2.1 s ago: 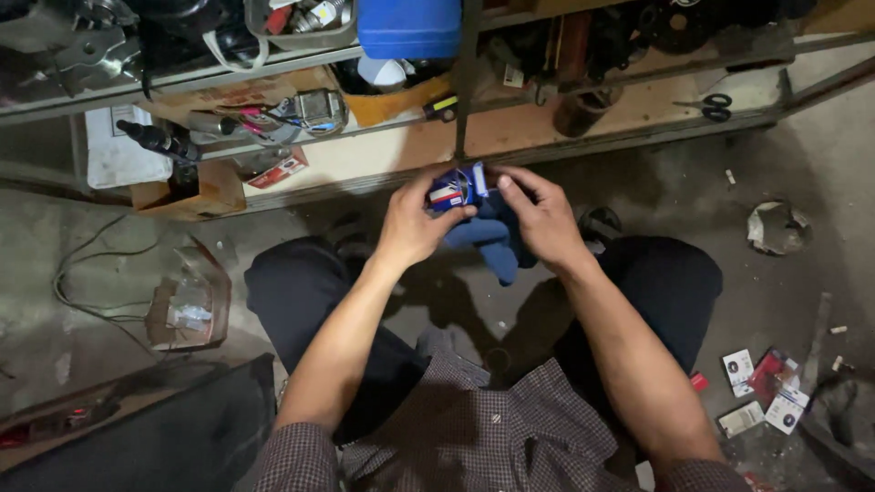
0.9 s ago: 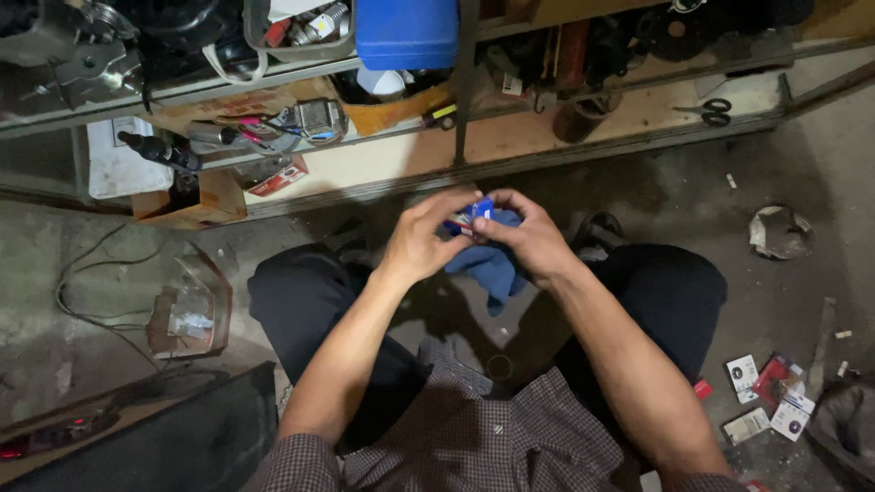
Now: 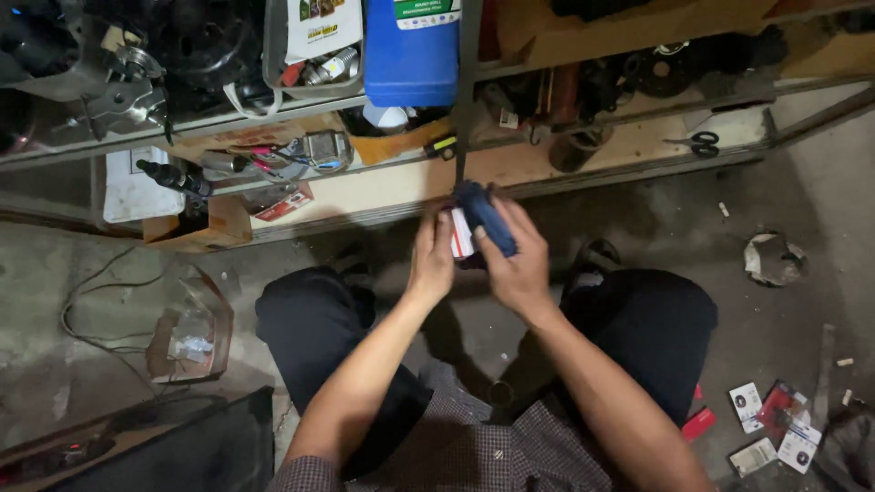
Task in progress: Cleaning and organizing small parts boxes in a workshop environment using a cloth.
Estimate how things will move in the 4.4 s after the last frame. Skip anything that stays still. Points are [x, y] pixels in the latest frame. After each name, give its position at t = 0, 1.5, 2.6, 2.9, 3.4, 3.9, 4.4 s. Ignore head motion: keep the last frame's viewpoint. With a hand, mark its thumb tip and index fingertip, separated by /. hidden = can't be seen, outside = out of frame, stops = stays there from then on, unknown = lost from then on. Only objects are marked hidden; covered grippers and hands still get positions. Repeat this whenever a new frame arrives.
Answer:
small blue, white and red parts box: [461, 232] [446, 235] [466, 247] [477, 249] [489, 244] [488, 245] [500, 257]
blue cloth: [487, 219] [457, 264] [477, 248] [486, 254] [501, 250] [503, 249] [512, 254]
left hand: [438, 212]/[450, 200] [450, 217]/[453, 211] [461, 220]/[461, 219] [471, 222]/[474, 214] [491, 280]/[489, 209] [492, 274]/[488, 222] [492, 276]/[485, 218]
right hand: [479, 235]/[488, 202] [470, 250]/[473, 226] [485, 231]/[468, 236] [505, 223]/[477, 221] [517, 211]/[493, 218] [513, 223]/[489, 234] [522, 220]/[497, 229]

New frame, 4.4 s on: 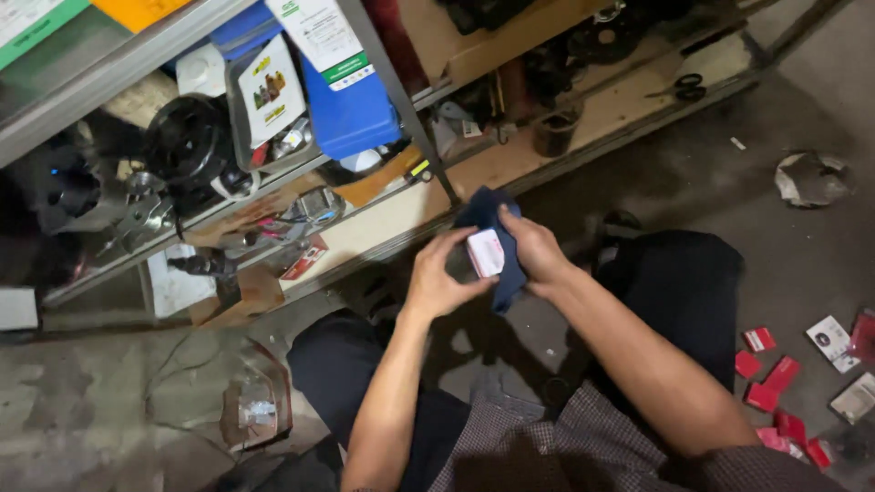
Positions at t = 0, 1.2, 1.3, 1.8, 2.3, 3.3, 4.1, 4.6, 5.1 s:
small blue, white and red parts box: [485, 253] [452, 250] [436, 244] [462, 243] [459, 231] [454, 252] [448, 236] [442, 246] [473, 237]
blue cloth: [500, 246] [468, 241] [459, 236] [477, 242] [481, 260] [470, 226] [472, 221] [465, 233] [489, 237]
left hand: [484, 273]/[461, 222] [463, 258]/[434, 218] [460, 258]/[422, 213] [476, 263]/[437, 214] [467, 251]/[440, 211] [464, 261]/[454, 231] [456, 243]/[444, 221] [455, 244]/[454, 216] [485, 260]/[459, 215]
right hand: [499, 212]/[479, 228] [461, 249]/[447, 236] [461, 251]/[448, 241] [473, 229]/[461, 237] [489, 222]/[467, 235] [481, 231]/[465, 231] [475, 230]/[461, 235] [469, 251]/[461, 217] [498, 212]/[473, 218]

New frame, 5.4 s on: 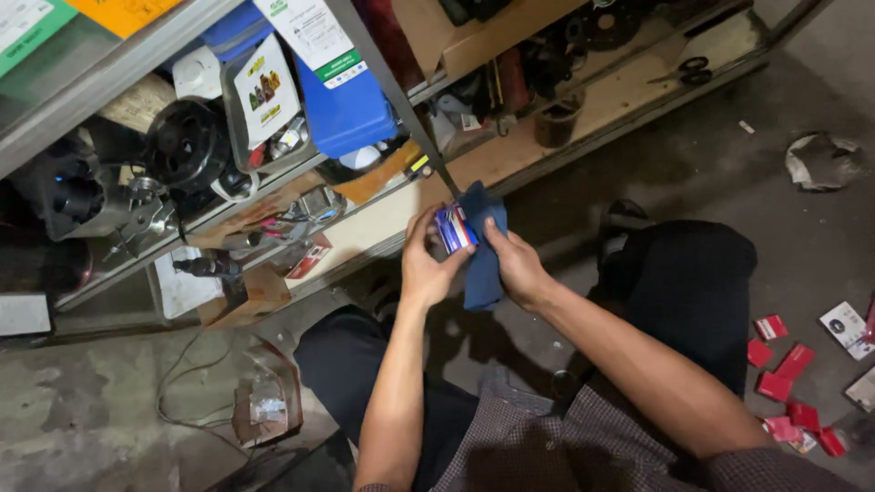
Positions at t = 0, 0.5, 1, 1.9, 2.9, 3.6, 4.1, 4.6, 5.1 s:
small blue, white and red parts box: [455, 230] [471, 240] [472, 236] [485, 240] [459, 217] [480, 227] [474, 222] [471, 224] [492, 229]
blue cloth: [483, 249] [491, 246] [482, 250] [503, 210] [503, 213] [502, 244] [506, 238] [499, 257] [506, 261]
left hand: [471, 251]/[440, 207] [480, 263]/[454, 216] [467, 251]/[459, 222] [479, 256]/[474, 236] [481, 240]/[452, 207] [476, 233]/[458, 222] stops
right hand: [491, 219]/[467, 229] [501, 205]/[473, 214] [492, 205]/[469, 213] [489, 208]/[483, 204] [502, 204]/[496, 204] [512, 207]/[492, 214] [525, 197]/[488, 206] [517, 208]/[477, 223] [518, 206]/[480, 220]

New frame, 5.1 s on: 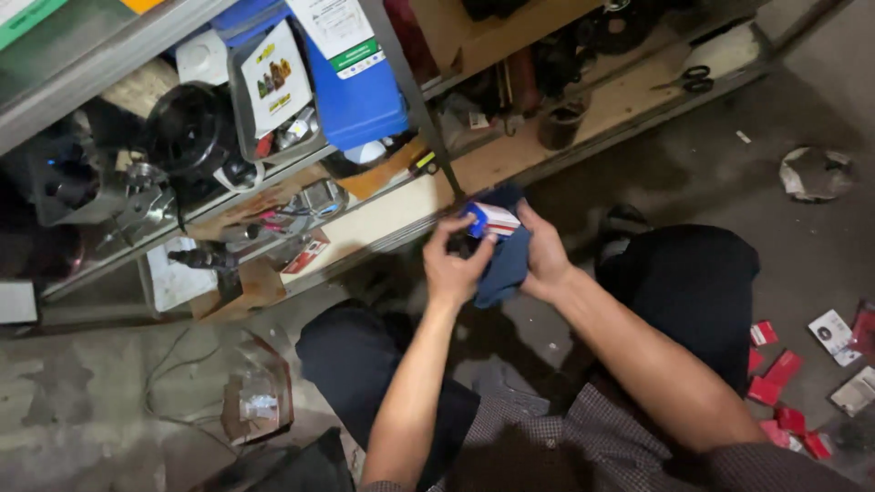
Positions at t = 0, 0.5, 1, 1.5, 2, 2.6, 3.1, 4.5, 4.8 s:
small blue, white and red parts box: [492, 221] [480, 219] [460, 215] [486, 213] [484, 224] [499, 226] [510, 226] [456, 210] [448, 218]
blue cloth: [505, 254] [505, 233] [508, 245] [506, 237] [528, 214] [539, 222] [520, 195] [505, 245] [494, 237]
left hand: [480, 227]/[461, 212] [493, 241]/[455, 203] [479, 235]/[447, 202] [492, 233]/[456, 195] [492, 229]/[482, 212] [522, 241]/[485, 201] [517, 246]/[481, 205] [484, 229]/[442, 192] [478, 239]/[442, 199]
right hand: [519, 200]/[481, 211] [519, 197]/[483, 206] [539, 194]/[495, 195] [534, 193]/[497, 189] [537, 190]/[513, 189] [563, 180]/[536, 184] [545, 182]/[509, 192] [529, 210]/[501, 215] [502, 238]/[497, 246]

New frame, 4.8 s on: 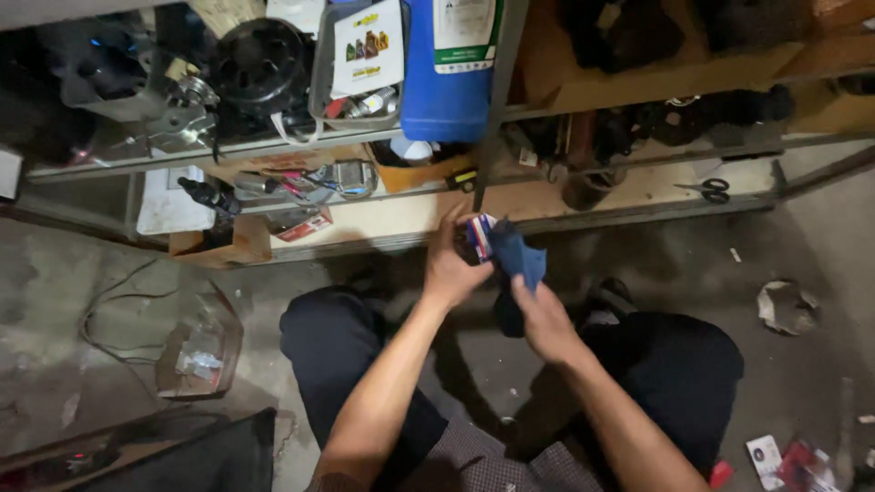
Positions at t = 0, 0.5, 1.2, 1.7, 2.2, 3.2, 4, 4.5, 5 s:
small blue, white and red parts box: [481, 236] [511, 253] [515, 257] [501, 239] [501, 253] [508, 263] [487, 246] [505, 261] [493, 260]
blue cloth: [517, 269] [535, 266] [528, 273] [528, 276] [517, 280] [519, 267] [515, 268] stops
left hand: [503, 266]/[482, 216] [518, 281]/[497, 226] [533, 275]/[505, 238] [517, 261]/[498, 228] [511, 267]/[483, 230] [512, 278]/[498, 238] [510, 276]/[486, 226] [512, 278]/[497, 238] [510, 288]/[478, 239]
right hand: [527, 273]/[514, 278] [561, 255]/[528, 251] [559, 252]/[524, 242] [557, 253]/[526, 250] [545, 250]/[513, 250] [534, 250]/[511, 256] [534, 253]/[507, 251] [543, 252]/[510, 248] [525, 257]/[499, 267]

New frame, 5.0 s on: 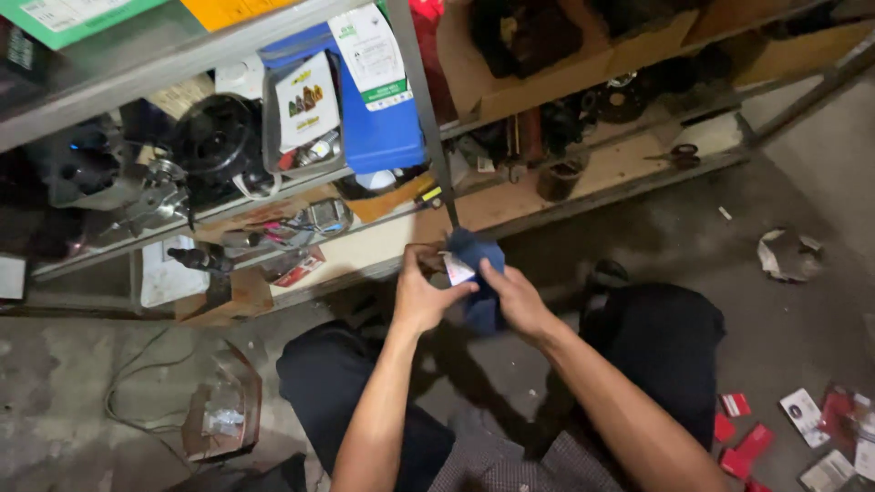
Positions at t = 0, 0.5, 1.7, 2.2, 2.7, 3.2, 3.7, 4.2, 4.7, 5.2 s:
small blue, white and red parts box: [458, 269] [469, 269] [464, 281] [450, 262] [466, 278] [475, 270] [475, 279] [480, 268] [467, 261] [464, 257]
blue cloth: [480, 277] [495, 262] [479, 288] [479, 268] [481, 278] [493, 262] [490, 245] [502, 240] [502, 263] [488, 287]
left hand: [479, 292]/[440, 252] [477, 272]/[466, 253] [442, 257]/[445, 255] [462, 271]/[443, 240] [469, 296]/[443, 249] [468, 289]/[463, 243] [469, 304]/[468, 256] [490, 297]/[469, 251] [461, 281]/[460, 244] [480, 290]/[446, 230]
right hand: [488, 259]/[468, 274] [502, 248]/[481, 253] [495, 260]/[467, 258] [490, 261]/[466, 257] [481, 248]/[456, 263] [503, 235]/[479, 242] [488, 251]/[485, 263] [489, 248]/[497, 236] [516, 227]/[495, 240] [493, 246]/[471, 259]

